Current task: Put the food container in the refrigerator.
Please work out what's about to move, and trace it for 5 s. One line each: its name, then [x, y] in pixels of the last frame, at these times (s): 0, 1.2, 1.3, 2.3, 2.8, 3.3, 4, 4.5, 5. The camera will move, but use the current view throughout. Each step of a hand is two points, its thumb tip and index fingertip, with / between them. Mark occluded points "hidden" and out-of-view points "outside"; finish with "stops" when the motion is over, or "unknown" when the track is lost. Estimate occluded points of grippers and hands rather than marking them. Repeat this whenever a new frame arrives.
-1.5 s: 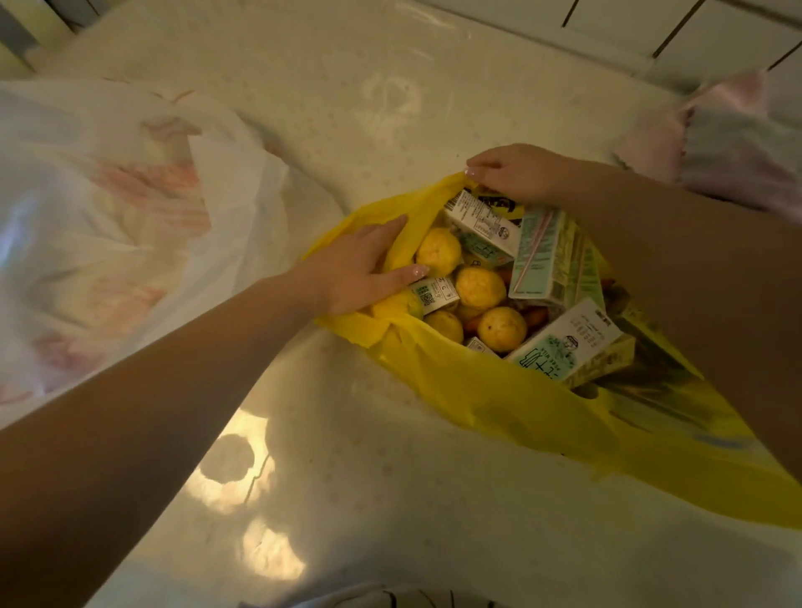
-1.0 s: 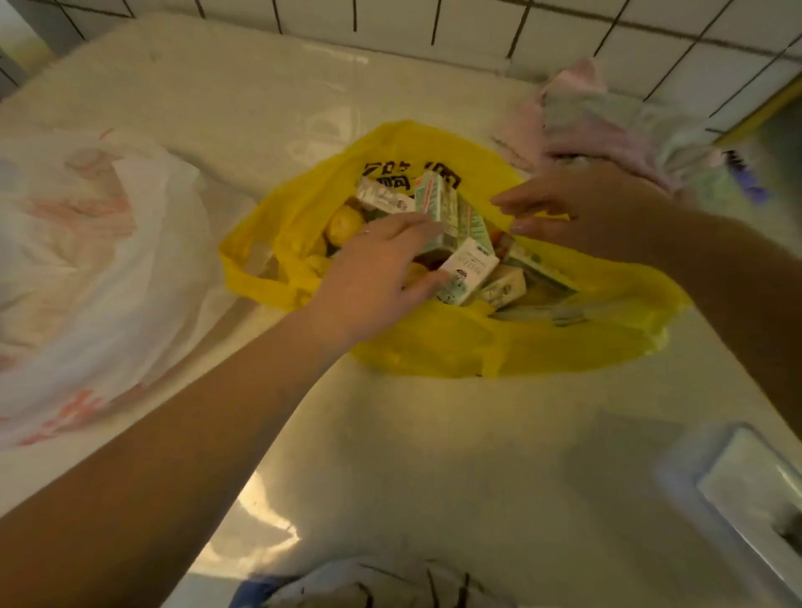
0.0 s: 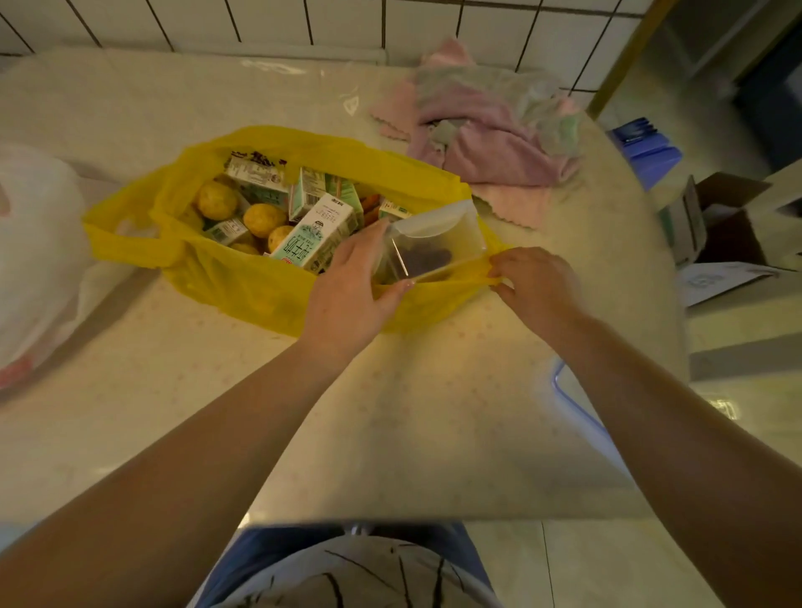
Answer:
clear lidded food container with fruit: [432, 243] [142, 248] [4, 311] hidden hidden hidden hidden hidden hidden
yellow plastic bag: [307, 238] [419, 217] stops
left hand: [413, 276]/[384, 211] [9, 364]/outside outside unknown
right hand: [496, 285]/[491, 273] [116, 329]/[41, 223] outside unknown

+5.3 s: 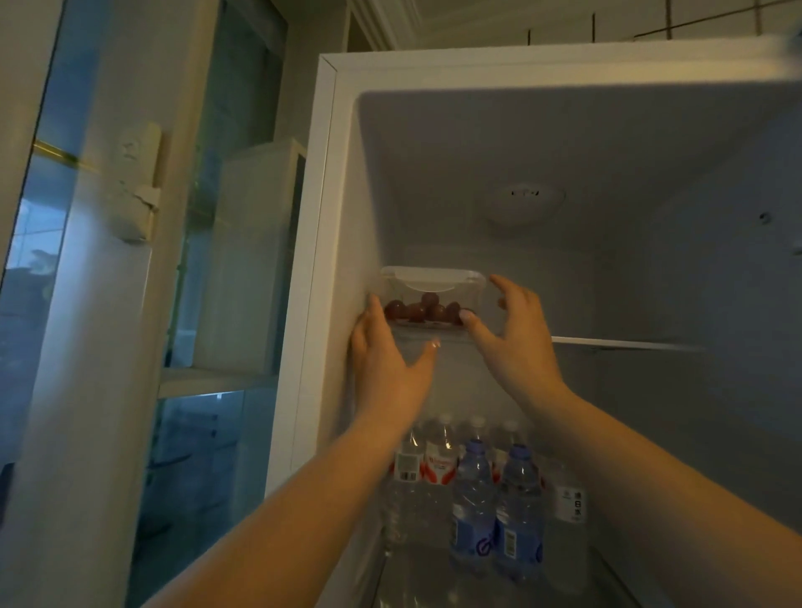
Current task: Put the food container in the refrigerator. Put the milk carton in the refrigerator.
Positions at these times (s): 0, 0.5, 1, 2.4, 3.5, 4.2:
left hand: [434, 337]/[368, 290] [450, 384]/[419, 315] [439, 387]/[412, 322] unknown
right hand: [462, 309]/[492, 270] [448, 371]/[452, 306] [454, 364]/[450, 305] unknown

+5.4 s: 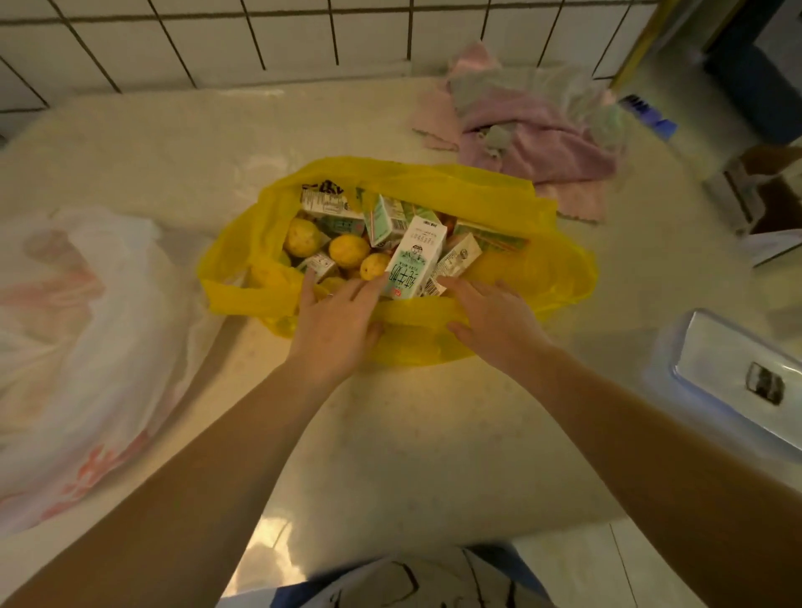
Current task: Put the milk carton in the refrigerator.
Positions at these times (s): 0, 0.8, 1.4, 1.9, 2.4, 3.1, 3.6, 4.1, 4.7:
yellow plastic bag: [401, 261] [415, 267] [420, 267] [420, 267] [420, 267] [420, 267] hidden hidden hidden
white and green milk carton: [415, 256] [415, 256] [414, 258] [411, 289] [405, 322] outside hidden hidden hidden
white and green milk carton: hidden [420, 312] [429, 305] [470, 305] [466, 321] [189, 569] hidden hidden hidden
left hand: [380, 319]/[385, 267] [400, 326]/[388, 294] [413, 296]/[381, 261] [432, 301]/[402, 248] [431, 336]/[407, 272] outside/[31, 605] unknown
right hand: [447, 316]/[440, 268] [440, 326]/[440, 291] [429, 321]/[434, 293] [464, 290]/[464, 264] [464, 343]/[440, 284] [207, 583]/[147, 509] unknown

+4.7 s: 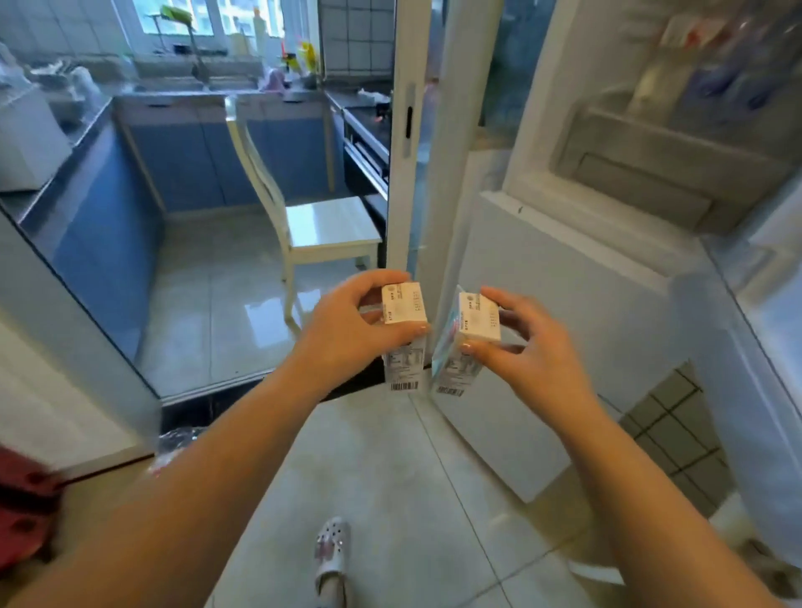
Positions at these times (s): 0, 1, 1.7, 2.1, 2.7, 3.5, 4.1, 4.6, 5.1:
white and green milk carton: [403, 336] [657, 36] [662, 80] [666, 69] [662, 67] [635, 65] [631, 70] [631, 70] hidden
white and green milk carton: [465, 342] [678, 49] [684, 79] [688, 83] [682, 68] [653, 66] [650, 75] [650, 75] hidden
left hand: [422, 326]/[412, 277] [682, 15]/outside [682, 58]/[689, 27] [671, 82]/[672, 45] [674, 81]/[680, 53] [643, 81]/[642, 58] [647, 87]/[641, 50] [588, 169]/[604, 134] [539, 335]/[587, 317]
right hand: [464, 342]/[476, 289] [679, 35]/outside [683, 63]/[716, 37] [679, 86]/[716, 59] [666, 93]/[673, 62] [641, 87]/[649, 57] [647, 97]/[677, 59] [607, 173]/[650, 143] [546, 346]/[599, 341]

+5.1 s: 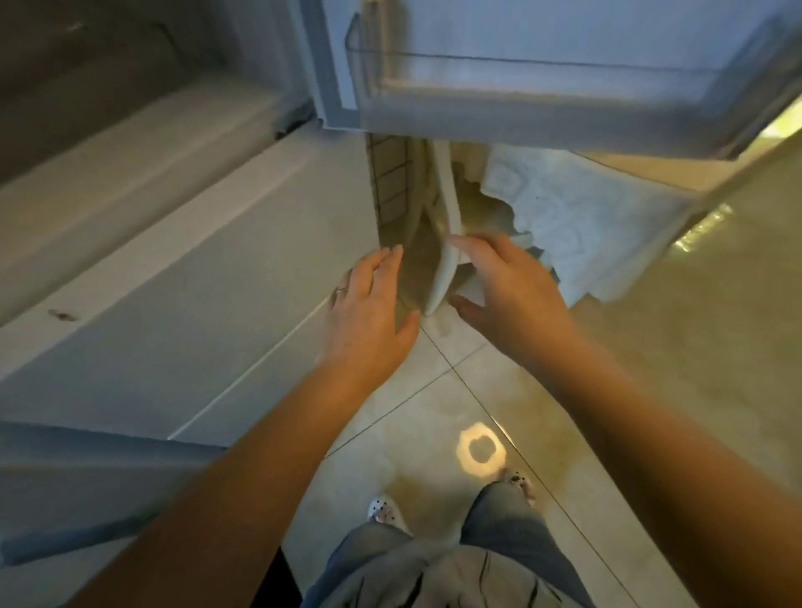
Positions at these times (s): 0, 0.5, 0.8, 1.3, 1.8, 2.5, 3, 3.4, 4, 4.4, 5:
white and green milk carton: hidden hidden hidden hidden [766, 6] [766, 6] [768, 6] [742, 28] [742, 25] outside outside
white and green milk carton: hidden hidden hidden outside outside outside outside outside [748, 4] outside outside
left hand: [418, 306]/[396, 240] [792, 335]/[792, 269] outside outside outside outside outside [766, 16]/[748, 7] [764, 16]/[749, 2] outside outside
right hand: [449, 299]/[452, 234] outside outside outside outside outside outside outside outside outside outside

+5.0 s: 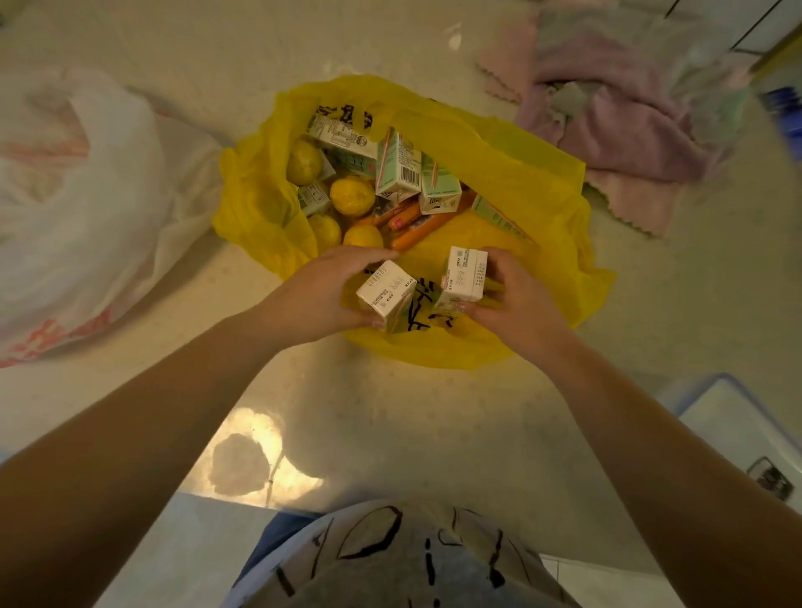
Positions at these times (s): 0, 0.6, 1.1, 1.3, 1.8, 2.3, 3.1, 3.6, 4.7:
white and green milk carton: [388, 296] [184, 346] outside outside outside outside outside outside outside
white and green milk carton: [461, 280] [300, 300] outside outside outside outside outside outside outside
left hand: [385, 325]/[399, 251] [182, 381]/[110, 326] outside outside outside outside unknown
right hand: [454, 302]/[467, 253] [303, 335]/[262, 268] outside outside outside outside unknown

